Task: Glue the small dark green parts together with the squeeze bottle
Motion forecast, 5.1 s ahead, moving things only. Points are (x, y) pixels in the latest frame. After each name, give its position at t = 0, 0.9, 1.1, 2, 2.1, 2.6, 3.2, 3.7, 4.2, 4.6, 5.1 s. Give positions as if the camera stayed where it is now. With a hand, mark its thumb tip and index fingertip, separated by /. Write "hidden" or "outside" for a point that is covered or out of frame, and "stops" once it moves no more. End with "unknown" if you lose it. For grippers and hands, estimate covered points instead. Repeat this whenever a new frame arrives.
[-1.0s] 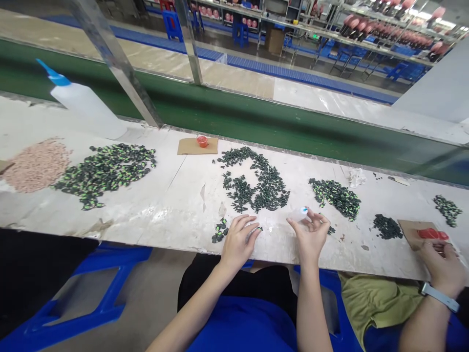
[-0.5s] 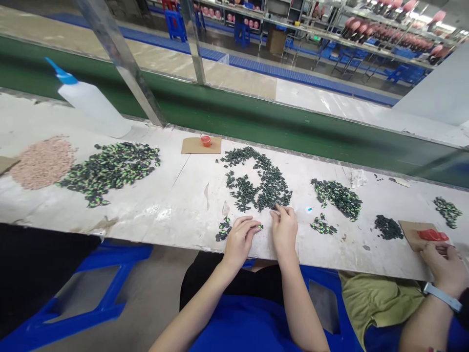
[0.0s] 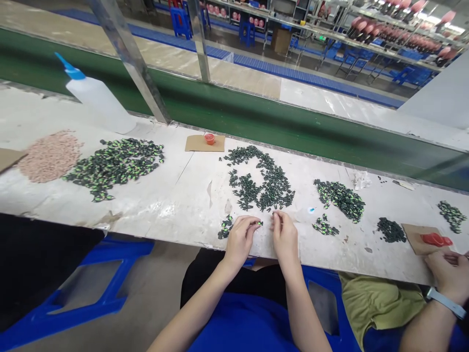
small clear squeeze bottle with blue tip: (306, 215) (306, 215) (306, 215) (306, 215) (306, 215) (306, 215) (306, 215) (306, 215) (306, 215) (304, 216) (307, 235)
small black and lime green part: (260, 224) (259, 226) (259, 227) (261, 231) (261, 232) (264, 236) (273, 238) (277, 242) (323, 226) hidden hidden
small dark green part: (273, 214) (262, 225) (261, 226) (264, 229) (264, 230) (266, 235) (275, 237) (279, 241) (325, 226) hidden hidden
left hand: (255, 223)/(260, 222) (255, 224)/(261, 225) (254, 225)/(261, 226) (259, 228)/(264, 230) (259, 229)/(266, 232) (259, 232)/(266, 235) (268, 236)/(276, 236) (272, 238)/(281, 240) (226, 215)/(231, 214) (214, 219)/(233, 215) (262, 232)/(264, 233)
right hand: (275, 215)/(270, 214) (265, 224)/(262, 220) (264, 226)/(259, 221) (263, 233)/(264, 220) (264, 234)/(264, 219) (264, 238)/(269, 226) (274, 239)/(279, 226) (279, 240)/(283, 225) (325, 228)/(325, 227) (296, 218)/(304, 215) (299, 236)/(300, 230)

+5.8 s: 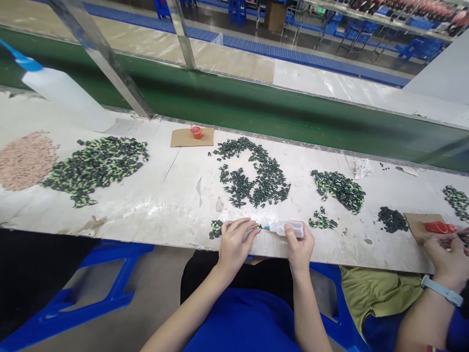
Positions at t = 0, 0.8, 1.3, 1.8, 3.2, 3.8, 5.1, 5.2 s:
small clear squeeze bottle with blue tip: (289, 229) (287, 228) (289, 228) (308, 212) (301, 210) stops
small black and lime green part: (259, 227) (259, 226) (260, 226) (259, 227) (252, 223) (257, 233) (268, 234) (290, 227)
small dark green part: hidden hidden hidden hidden (255, 221) (258, 231) (270, 232) (292, 227)
left hand: (256, 227)/(257, 226) (257, 226)/(258, 227) (257, 226)/(257, 227) (256, 227)/(258, 227) (246, 225)/(245, 216) (248, 232)/(257, 227) (246, 229)/(243, 211) (226, 218)/(229, 209)
right hand: (287, 224)/(287, 229) (286, 223)/(287, 230) (287, 223)/(289, 232) (296, 215)/(315, 219) (255, 222)/(254, 222) (261, 230)/(261, 234) (272, 234)/(278, 228) (291, 228)/(294, 227)

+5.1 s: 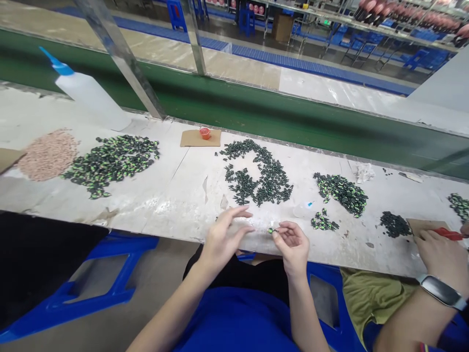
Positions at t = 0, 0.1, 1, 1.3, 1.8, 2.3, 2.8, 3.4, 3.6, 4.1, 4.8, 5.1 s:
small clear squeeze bottle with blue tip: (303, 209) (303, 209) (309, 218) (311, 222) (302, 224) (288, 225) (287, 225) (287, 224) (288, 225) (296, 225) (307, 208) (305, 204)
small black and lime green part: (270, 231) (292, 226) hidden hidden hidden hidden hidden hidden hidden hidden hidden hidden
small dark green part: (273, 230) (294, 226) hidden hidden hidden hidden hidden hidden hidden hidden hidden hidden
small black and lime green part: hidden hidden (259, 229) (259, 228) (259, 223) (260, 223) (260, 222) (260, 223) (260, 223) (259, 223) (256, 222) (251, 221)
left hand: (250, 224)/(247, 208) (231, 214)/(234, 205) (252, 223)/(261, 231) (254, 225)/(261, 218) (257, 224)/(259, 223) (257, 224)/(259, 224) (258, 224)/(260, 225) (257, 224)/(259, 225) (257, 223)/(259, 225) (258, 222)/(258, 225) (250, 223)/(255, 222) (245, 222)/(249, 221)
right hand: (274, 231)/(280, 226) (293, 227)/(296, 227) (305, 222)/(311, 221) (304, 226)/(303, 224) (301, 220)/(300, 223) (284, 221)/(287, 229) (284, 221)/(288, 230) (284, 220)/(287, 229) (284, 219)/(288, 229) (295, 219)/(296, 226) (295, 210)/(315, 208) (281, 203)/(278, 199)

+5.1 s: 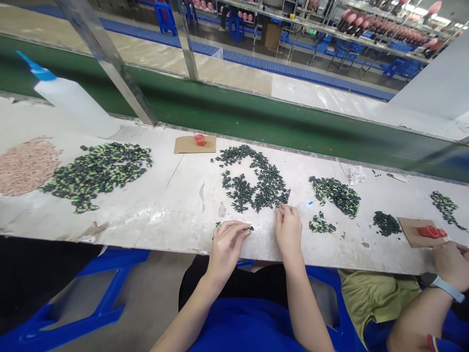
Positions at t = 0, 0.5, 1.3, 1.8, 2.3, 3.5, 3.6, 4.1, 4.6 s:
small clear squeeze bottle with blue tip: (304, 208) (304, 208) (304, 208) (304, 208) (304, 208) (305, 211) (303, 208) (316, 232) (299, 233)
small black and lime green part: (251, 229) (250, 226) (263, 236) (272, 240) (279, 250) hidden hidden hidden hidden
small dark green part: hidden (266, 219) (265, 233) (274, 239) (281, 249) hidden hidden hidden hidden
left hand: (245, 230)/(249, 228) (246, 228)/(249, 224) (261, 239)/(266, 234) (266, 245)/(274, 242) (262, 244)/(279, 248) (220, 222)/(223, 224) (226, 221)/(230, 222) (264, 227)/(270, 227) (265, 227)/(267, 222)
right hand: (280, 209)/(275, 204) (268, 217)/(267, 219) (267, 238)/(265, 236) (273, 244)/(274, 233) (274, 248)/(283, 238) (302, 216)/(306, 208) (300, 213)/(304, 207) (316, 232)/(311, 227) (298, 229)/(296, 234)

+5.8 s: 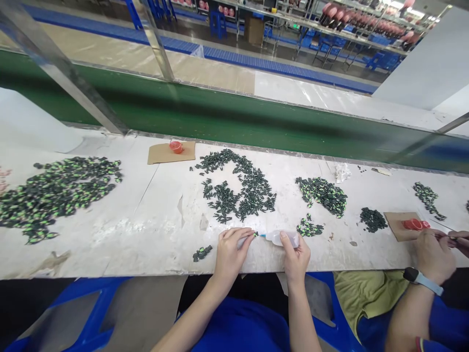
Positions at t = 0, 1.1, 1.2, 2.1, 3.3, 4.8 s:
small clear squeeze bottle with blue tip: (284, 239) (289, 214) stops
small black and lime green part: (256, 234) (247, 237) (249, 237) (249, 236) (256, 247) hidden
small dark green part: hidden hidden hidden (261, 235) (259, 246) hidden
left hand: (251, 235)/(254, 233) (245, 237)/(247, 231) (245, 237)/(248, 233) (244, 237)/(249, 233) (253, 252)/(258, 247) (237, 235)/(240, 238)
right hand: (283, 232)/(283, 241) (264, 217)/(263, 213) (264, 212)/(262, 208) (262, 233)/(267, 229) (260, 252)/(255, 250) (280, 215)/(286, 210)

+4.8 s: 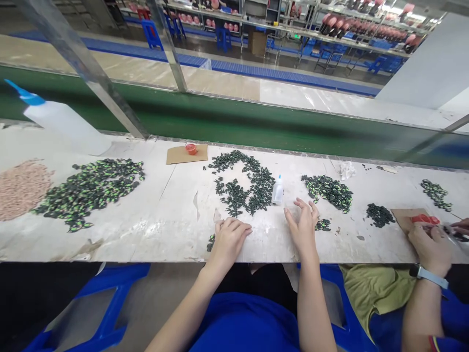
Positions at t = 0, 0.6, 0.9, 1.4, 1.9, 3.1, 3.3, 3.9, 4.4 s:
small clear squeeze bottle with blue tip: (278, 193) (266, 184) (288, 207) (282, 232) (281, 230) (295, 217) (294, 210) stops
right hand: (288, 210)/(293, 205) (263, 186)/(269, 187) (283, 210)/(286, 209) (280, 227)/(280, 233) (279, 225)/(278, 233) (291, 222)/(300, 224) (285, 211)/(304, 214) (258, 212)/(252, 212) (259, 214)/(257, 214)

